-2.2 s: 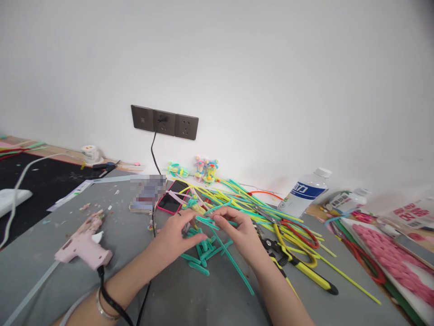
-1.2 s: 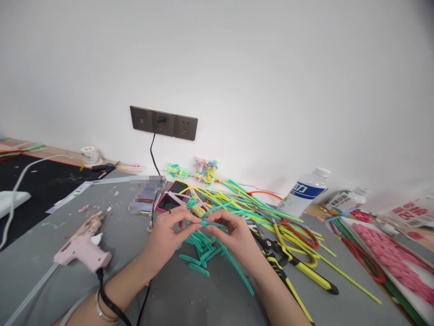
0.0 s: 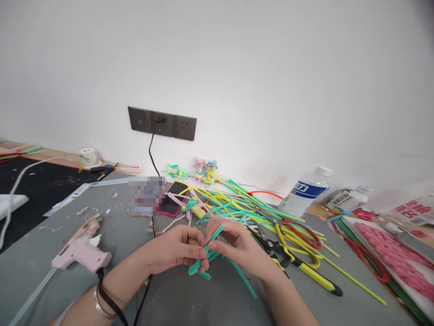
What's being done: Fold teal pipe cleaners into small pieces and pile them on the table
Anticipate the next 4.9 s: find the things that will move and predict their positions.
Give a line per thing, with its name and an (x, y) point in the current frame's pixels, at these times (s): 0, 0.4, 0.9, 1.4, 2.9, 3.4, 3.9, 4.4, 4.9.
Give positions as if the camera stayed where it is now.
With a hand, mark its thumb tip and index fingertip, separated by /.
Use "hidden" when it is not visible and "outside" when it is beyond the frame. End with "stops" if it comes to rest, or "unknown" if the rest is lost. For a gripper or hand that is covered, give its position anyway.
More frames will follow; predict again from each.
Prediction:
teal pipe cleaner: (206, 249) (206, 246) (206, 243) (203, 235) (203, 224) stops
left hand: (209, 253)/(204, 252) (209, 254)/(203, 253) (210, 242)/(199, 247) (207, 229)/(194, 236) (201, 224)/(197, 227) (201, 225)/(200, 227) (200, 227)/(201, 231) (198, 224)/(202, 227) (199, 226)/(203, 230)
right hand: (207, 242)/(208, 250) (207, 237)/(206, 242) (206, 235)/(209, 243) (207, 232)/(213, 242) (203, 227)/(209, 230) (205, 224)/(208, 227) (205, 226)/(208, 234) (207, 221)/(209, 231) (204, 223)/(206, 234)

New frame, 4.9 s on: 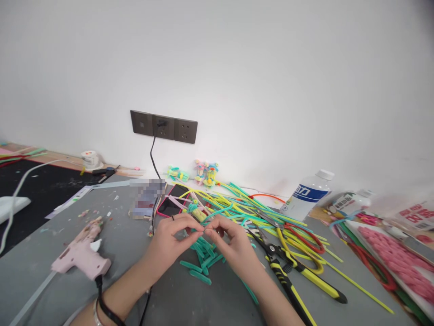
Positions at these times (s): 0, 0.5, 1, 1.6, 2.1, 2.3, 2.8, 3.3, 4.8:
teal pipe cleaner: (250, 292) (250, 292) (250, 292) (250, 292) (250, 292) (250, 292) (250, 292) (250, 292) (203, 234)
right hand: (205, 227)/(207, 238) (210, 223)/(214, 236) (209, 225)/(212, 236) (209, 229)/(213, 241) (209, 231)/(210, 240) (209, 232)/(208, 239) (208, 231)/(210, 241) (219, 222)/(224, 238) (208, 234)/(212, 235)

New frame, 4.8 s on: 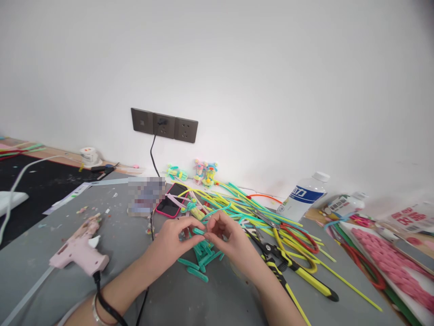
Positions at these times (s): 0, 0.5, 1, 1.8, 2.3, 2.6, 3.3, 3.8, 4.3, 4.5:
teal pipe cleaner: (201, 232) (204, 229) (205, 224) (206, 224) (204, 223) (206, 221) (207, 222) (208, 223) (209, 227) (208, 224)
left hand: (200, 234)/(204, 232) (198, 228)/(202, 229) (196, 226)/(201, 226) (196, 227)/(202, 226) (197, 225)/(201, 223) (196, 224)/(203, 225) (196, 227)/(203, 229) (197, 229)/(205, 231) (199, 234)/(207, 236) (198, 231)/(205, 231)
right hand: (206, 232)/(210, 233) (209, 227)/(210, 231) (212, 223)/(208, 228) (212, 222)/(211, 226) (214, 222)/(210, 228) (214, 222)/(211, 227) (216, 222)/(214, 229) (217, 222)/(217, 232) (218, 226)/(220, 238) (217, 223)/(216, 232)

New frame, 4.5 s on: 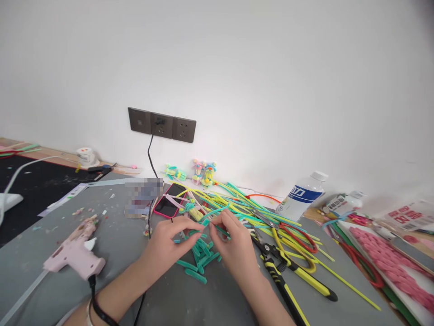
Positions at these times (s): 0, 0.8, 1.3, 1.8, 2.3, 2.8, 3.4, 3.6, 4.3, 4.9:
teal pipe cleaner: (206, 225) (201, 228) (199, 224) (198, 244) (202, 244) (203, 239) (209, 228) (206, 244) (203, 248) (203, 254)
left hand: (196, 232)/(203, 232) (198, 231)/(196, 239) (195, 222)/(192, 233) (199, 226)/(195, 238) (198, 225)/(196, 233) (201, 240)/(201, 237) (202, 235)/(207, 240) (202, 238)/(209, 255) (208, 249)/(204, 252) (209, 253)/(202, 258)
right hand: (215, 224)/(214, 233) (205, 227)/(199, 232) (207, 226)/(206, 235) (195, 238)/(197, 245) (199, 237)/(201, 241) (205, 230)/(203, 237) (214, 221)/(206, 228) (207, 234)/(203, 245) (206, 239)/(205, 246) (204, 243)/(206, 251)

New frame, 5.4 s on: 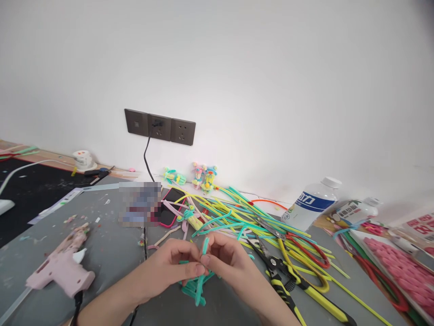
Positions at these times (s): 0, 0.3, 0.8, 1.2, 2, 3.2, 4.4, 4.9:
teal pipe cleaner: (202, 269) (201, 272) (199, 266) (199, 258) (197, 238) (204, 232) (212, 227) (213, 222)
folded teal pipe cleaner: hidden hidden hidden hidden hidden (197, 248) (203, 235) (201, 239)
left hand: (211, 265)/(200, 276) (209, 267)/(196, 277) (209, 261)/(197, 266) (207, 254)/(200, 259) (197, 240)/(198, 238) (195, 236)/(192, 239) (197, 237)/(196, 233) (193, 235)/(192, 235)
right hand: (200, 253)/(208, 262) (199, 253)/(207, 259) (200, 248)/(205, 256) (200, 248)/(201, 254) (203, 242)/(208, 249) (210, 236)/(215, 247) (216, 232)/(218, 244) (216, 226)/(220, 239)

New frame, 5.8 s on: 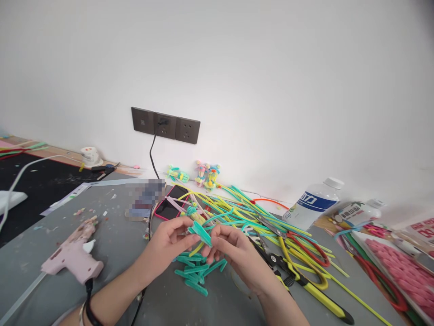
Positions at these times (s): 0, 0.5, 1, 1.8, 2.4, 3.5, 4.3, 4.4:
teal pipe cleaner: (203, 232) (205, 230) (203, 231) (203, 232) (203, 233) (209, 239) (203, 268) (203, 268)
left hand: (201, 235)/(197, 237) (200, 230)/(197, 234) (203, 232)/(195, 236) (201, 231)/(196, 234) (201, 230)/(196, 234) (202, 245)/(203, 246) (212, 273)/(206, 280) (211, 272)/(205, 279)
right hand: (208, 234)/(212, 247) (211, 232)/(218, 246) (208, 235)/(216, 248) (207, 238)/(213, 250) (207, 239)/(213, 251) (209, 236)/(211, 240) (203, 260)/(203, 262) (204, 256)/(204, 259)

